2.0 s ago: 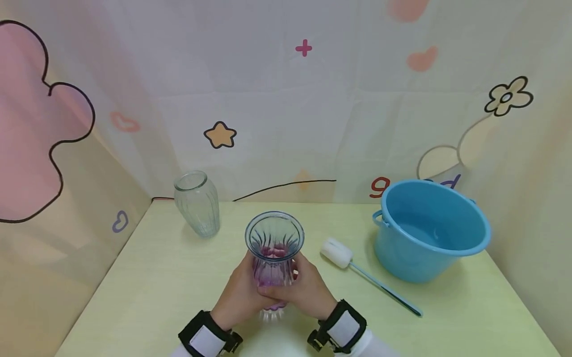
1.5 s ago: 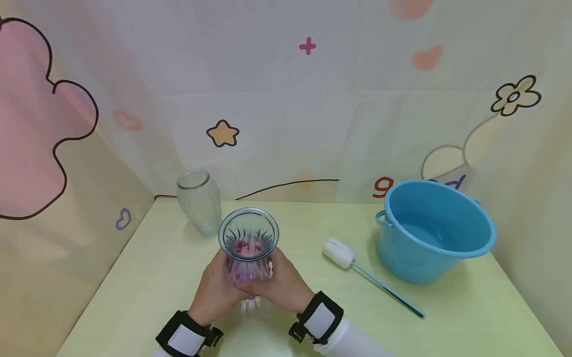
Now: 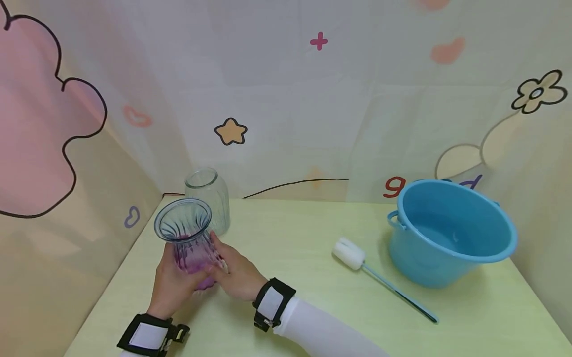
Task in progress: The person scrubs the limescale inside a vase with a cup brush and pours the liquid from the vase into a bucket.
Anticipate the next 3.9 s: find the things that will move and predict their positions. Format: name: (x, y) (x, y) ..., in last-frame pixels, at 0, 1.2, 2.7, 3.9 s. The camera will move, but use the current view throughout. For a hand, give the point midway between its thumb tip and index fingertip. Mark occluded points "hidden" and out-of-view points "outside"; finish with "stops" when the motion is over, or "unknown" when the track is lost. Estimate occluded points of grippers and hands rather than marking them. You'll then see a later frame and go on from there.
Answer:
blue and purple glass vase: (192, 247) (172, 229) (167, 225) (167, 225)
left hand: (209, 246) (189, 230) (182, 250) (202, 199)
right hand: (219, 242) (200, 237) (222, 229) (236, 187)

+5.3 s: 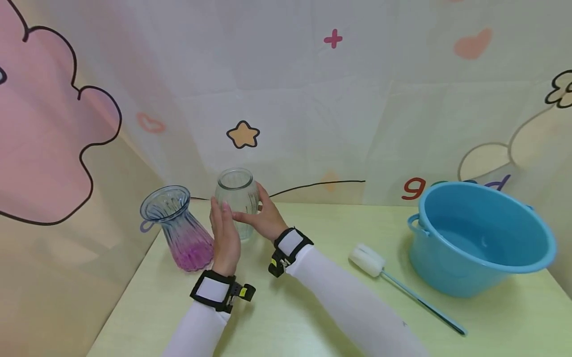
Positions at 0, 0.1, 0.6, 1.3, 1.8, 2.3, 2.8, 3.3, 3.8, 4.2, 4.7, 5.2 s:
clear ribbed glass vase: (239, 203) (241, 203) (257, 206) (283, 214) (293, 229) (311, 241) (329, 250) (343, 258) (349, 258) stops
left hand: (228, 198) (230, 199) (247, 206) (285, 225) (296, 226) (313, 237) (330, 246) (343, 253) stops
right hand: (249, 194) (251, 195) (264, 197) (287, 204) (299, 221) (315, 233) (332, 241) (347, 248) (352, 248) (351, 249) (352, 250) (355, 252)

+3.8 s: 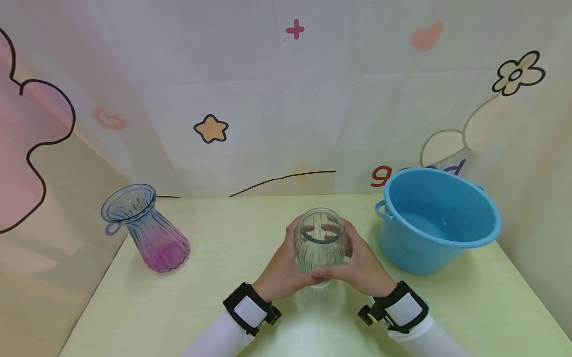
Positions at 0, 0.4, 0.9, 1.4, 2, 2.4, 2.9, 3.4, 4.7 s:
left hand: (319, 242) (319, 243) (319, 244) (317, 242) (320, 239) (323, 237) (326, 234) (328, 230) (329, 230)
right hand: (323, 236) (322, 237) (323, 238) (326, 240) (337, 244) (364, 245) (386, 261) (388, 274) (391, 285)

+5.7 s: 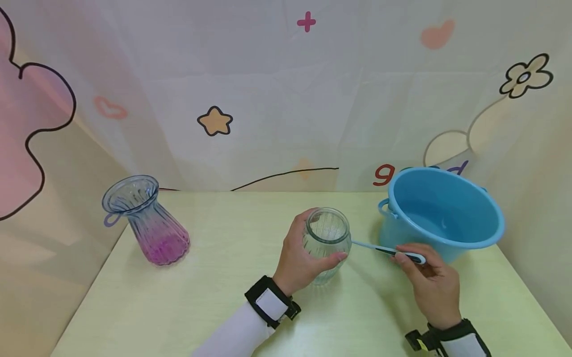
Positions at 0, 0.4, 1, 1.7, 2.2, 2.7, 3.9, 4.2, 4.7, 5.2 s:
cup brush with white sponge head and blue handle: (373, 247) (383, 249) (404, 252) (411, 249) (422, 237) (432, 230) (372, 231) (364, 227) (345, 233) (341, 226)
right hand: (395, 247) (401, 234) (421, 225) (448, 233) (474, 234) (507, 242) (418, 231) (405, 220) (376, 212) (373, 208)

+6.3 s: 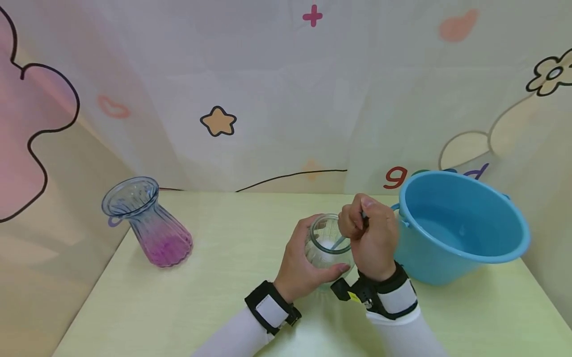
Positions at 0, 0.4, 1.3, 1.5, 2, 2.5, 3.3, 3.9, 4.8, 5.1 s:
cup brush with white sponge head and blue handle: (341, 239) (340, 239) (338, 243) (338, 245) (342, 242) (348, 239) (359, 238) (366, 236) (347, 240) (337, 245)
right hand: (362, 212) (356, 210) (337, 212) (333, 215) (344, 212) (360, 219) (379, 226) (393, 228) (366, 221) (349, 222)

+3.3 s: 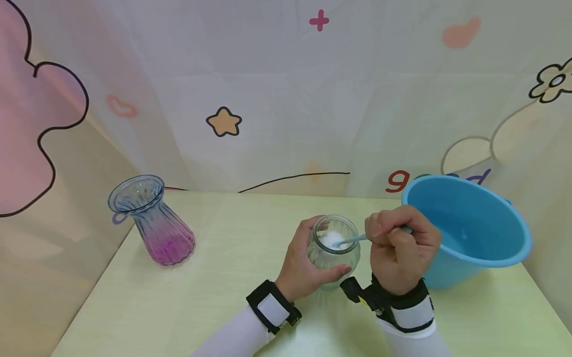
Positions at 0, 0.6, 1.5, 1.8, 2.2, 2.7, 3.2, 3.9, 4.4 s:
cup brush with white sponge head and blue handle: (362, 238) (369, 237) (350, 241) (340, 245) (334, 247) (334, 247) (338, 246) (352, 241) (360, 238)
right hand: (382, 227) (396, 229) (370, 222) (352, 222) (336, 223) (331, 223) (343, 209) (375, 204) (390, 209)

